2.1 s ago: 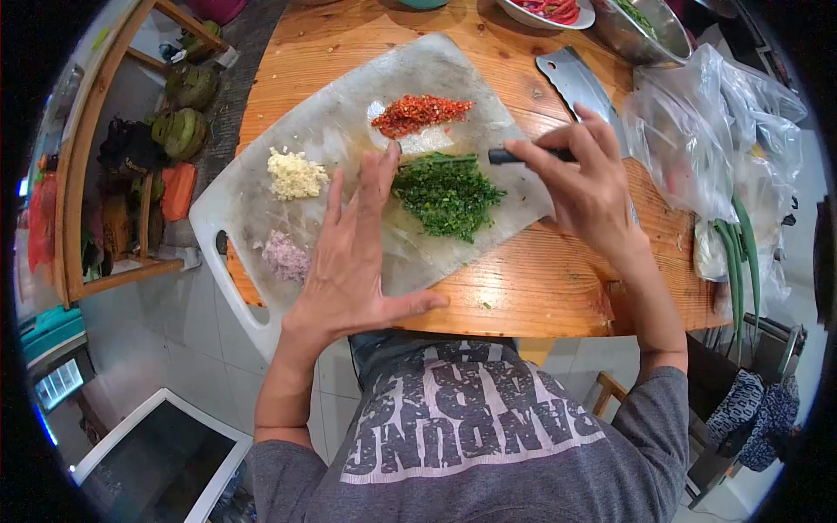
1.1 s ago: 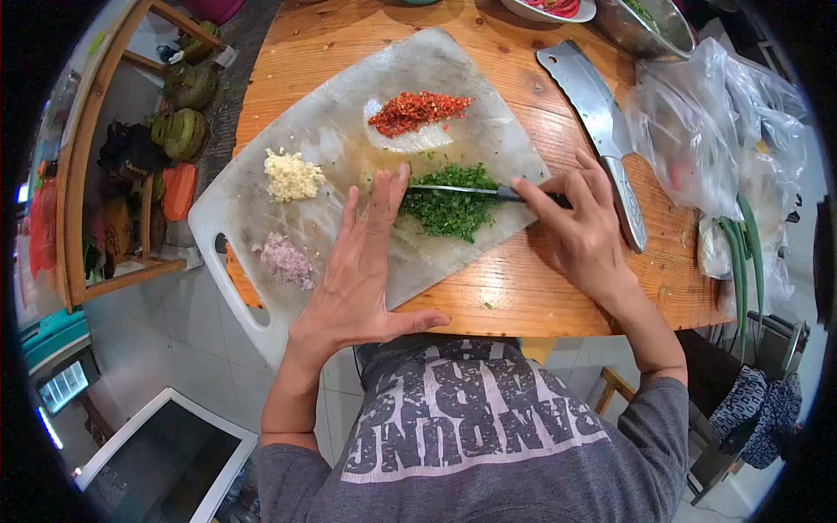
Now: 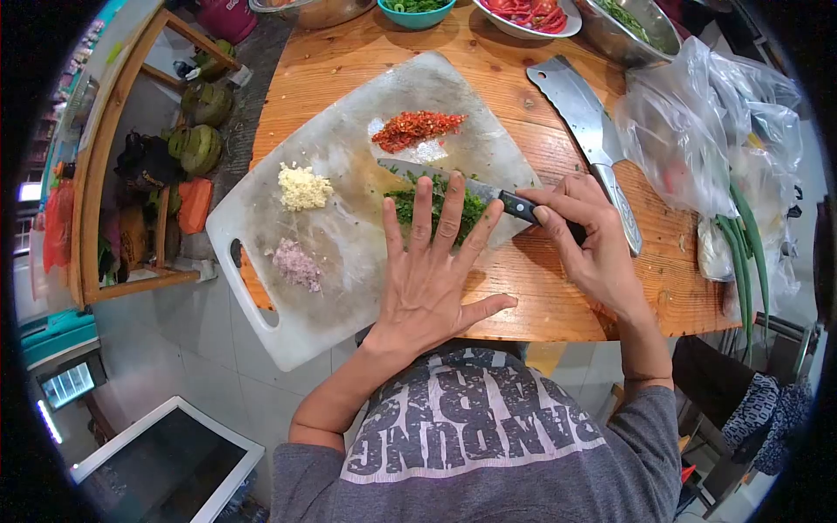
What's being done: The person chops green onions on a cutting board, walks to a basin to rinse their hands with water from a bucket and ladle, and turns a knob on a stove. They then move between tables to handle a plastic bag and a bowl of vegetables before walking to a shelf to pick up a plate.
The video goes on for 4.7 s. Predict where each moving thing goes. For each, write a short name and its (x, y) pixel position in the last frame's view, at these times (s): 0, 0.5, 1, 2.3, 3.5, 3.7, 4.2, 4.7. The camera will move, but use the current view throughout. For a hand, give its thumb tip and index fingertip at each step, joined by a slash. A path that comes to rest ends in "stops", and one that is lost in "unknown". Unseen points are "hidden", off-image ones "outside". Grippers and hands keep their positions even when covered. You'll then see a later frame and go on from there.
small black-handled knife: (490, 195) (503, 210) (541, 210) (510, 215) (621, 154) (605, 149) (613, 150) (613, 150)
left hand: (515, 303)/(495, 204) (497, 292)/(462, 188) (476, 267)/(423, 181) (423, 236)/(467, 190) (412, 216)/(417, 189) (406, 221)/(406, 198) (406, 235)/(408, 218) (438, 227)/(429, 224)
right hand: (542, 214)/(528, 193) (555, 232)/(540, 209) (593, 242)/(583, 210) (564, 259)/(541, 223) (629, 187)/(632, 165) (621, 188)/(629, 163) (488, 318)/(504, 306) (622, 312)/(628, 309)

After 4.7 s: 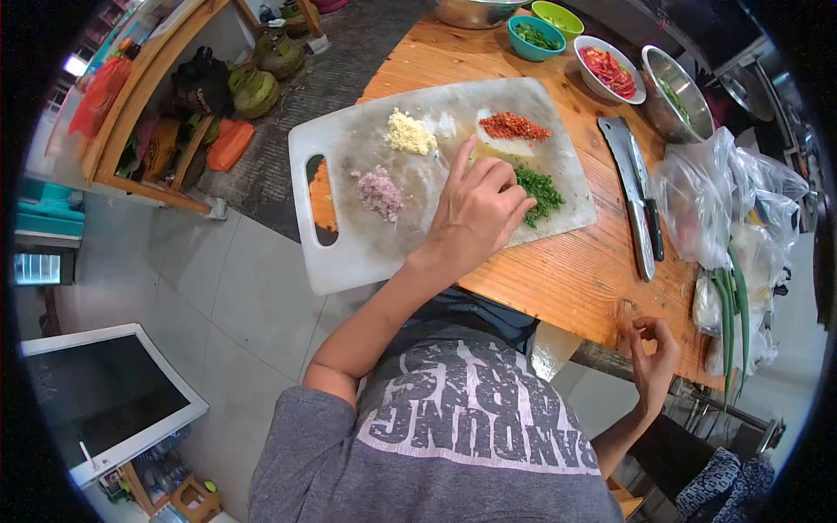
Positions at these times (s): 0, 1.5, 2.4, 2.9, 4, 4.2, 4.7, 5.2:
worn white plastic cutting board: (438, 177) (438, 177) (452, 189) (460, 191) (470, 187) stops
pile of chopped green onions: (535, 194) (535, 194) (536, 199) (540, 211) (545, 241) stops
left hand: (524, 204)/(518, 199) (514, 228)/(517, 196) (298, 131)/(280, 109) (317, 141)/(298, 118) (194, 224)/(193, 204) (142, 231)/(141, 221) (204, 91)/(209, 82) (274, 8)/(276, 8)
right hand: (634, 331)/(640, 329) (489, 260)/(510, 190) (608, 245)/(626, 244) (624, 253)/(635, 252) (437, 121)/(445, 115) (295, 88)/(303, 85) outside outside

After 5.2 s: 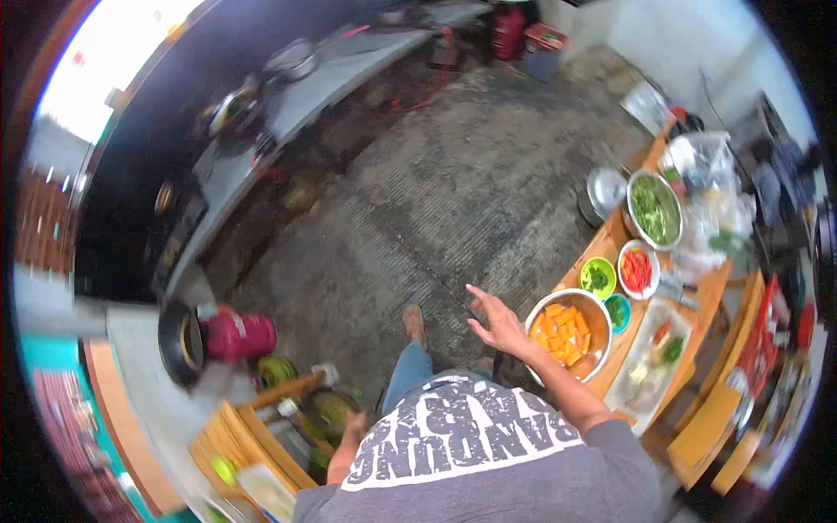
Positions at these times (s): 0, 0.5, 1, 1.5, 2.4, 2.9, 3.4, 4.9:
left hand: (364, 411)/(349, 403) (337, 209)/(330, 205) (351, 183)/(346, 187) (471, 28)/(468, 28) (549, 34)/(545, 38) (636, 46)/(634, 49) (634, 80)/(632, 87) (640, 96)/(641, 100)
right hand: (476, 322)/(474, 292) (496, 233)/(503, 223) (495, 65)/(500, 64) (562, 90)/(564, 99) (634, 70)/(633, 75) (657, 82)/(652, 87) (652, 101)/(645, 105) (651, 93)/(651, 97)

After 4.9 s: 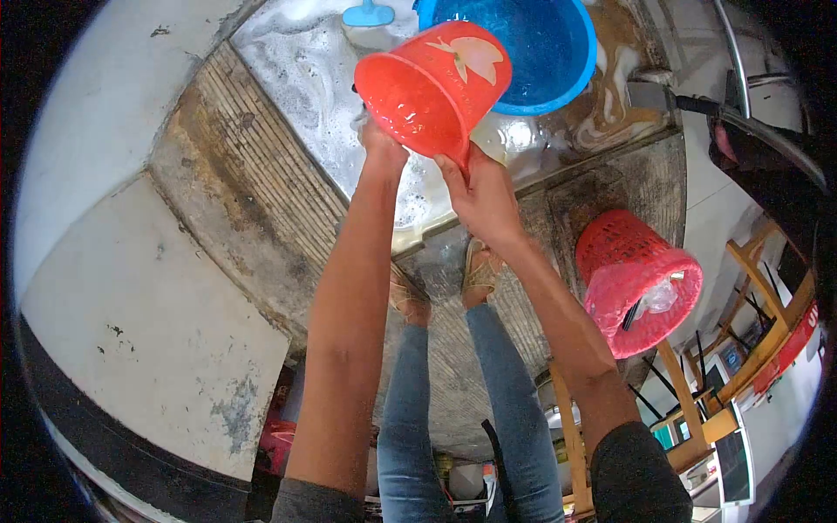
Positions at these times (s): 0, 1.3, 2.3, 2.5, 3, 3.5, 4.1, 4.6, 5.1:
red plastic water ladle: (432, 89) (352, 186) (353, 167) (370, 123) (519, 37) (523, 45) (523, 45) (523, 45) hidden
left hand: (372, 92)/(386, 83) (369, 210)/(400, 202) (376, 212)/(378, 212) (383, 187)/(377, 191) (484, 49)/(488, 63) outside/(544, 478) outside (501, 483)/(502, 476) (541, 492)/(547, 488)
right hand: (438, 155)/(447, 142) (429, 169)/(436, 195) (409, 154)/(408, 161) (430, 187)/(434, 164) (535, 225)/(509, 199) (455, 442)/(434, 378) (459, 522)/(462, 519) outside (444, 509)/(441, 511)

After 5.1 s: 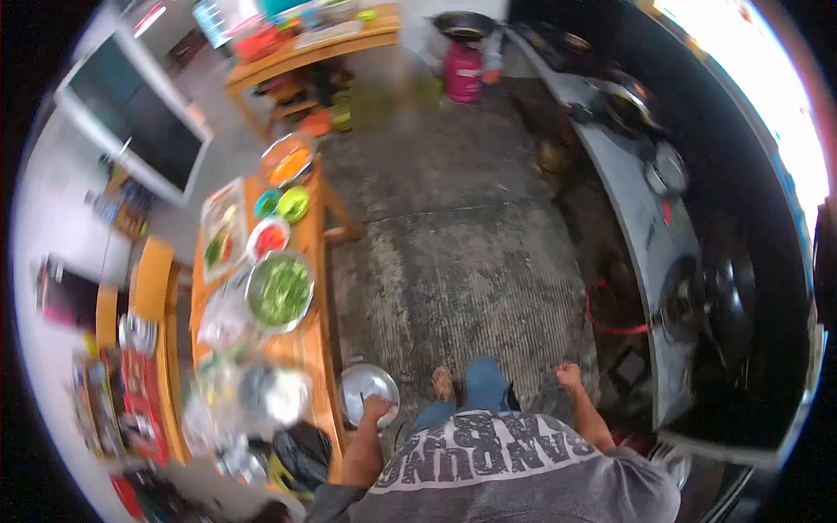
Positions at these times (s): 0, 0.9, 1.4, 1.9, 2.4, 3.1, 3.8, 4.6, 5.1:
small metal saucepan: (575, 43) (575, 43) (575, 43) (575, 43) (575, 43) (579, 37) outside hidden hidden
left hand: (395, 402)/(385, 408) (371, 220)/(368, 228) (410, 81)/(407, 85) (406, 103)/(403, 108) (429, 47)/(427, 51) (450, 60)/(448, 65) (453, 70)/(451, 75) (446, 82)/(444, 84) (454, 77)/(453, 80)
right hand: (550, 371)/(554, 377) (502, 173)/(509, 179) (518, 160)/(520, 165) (536, 47)/(535, 62) (556, 36)/(552, 41) (560, 36)/(560, 42) outside outside outside

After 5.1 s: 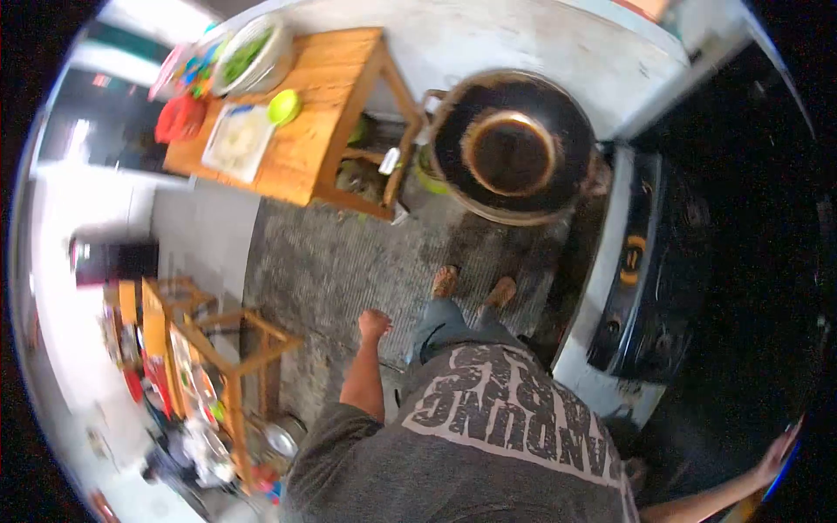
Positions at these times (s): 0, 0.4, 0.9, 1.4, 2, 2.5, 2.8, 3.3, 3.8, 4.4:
left hand: (387, 321)/(387, 319) (367, 331)/(367, 319) (289, 326)/(300, 312) (319, 376)/(304, 368) (298, 342)/(300, 343) (254, 320)/(258, 321) (251, 325)/(255, 327) (269, 344)/(277, 349) (321, 353)/(332, 354) (271, 398)/(280, 397)

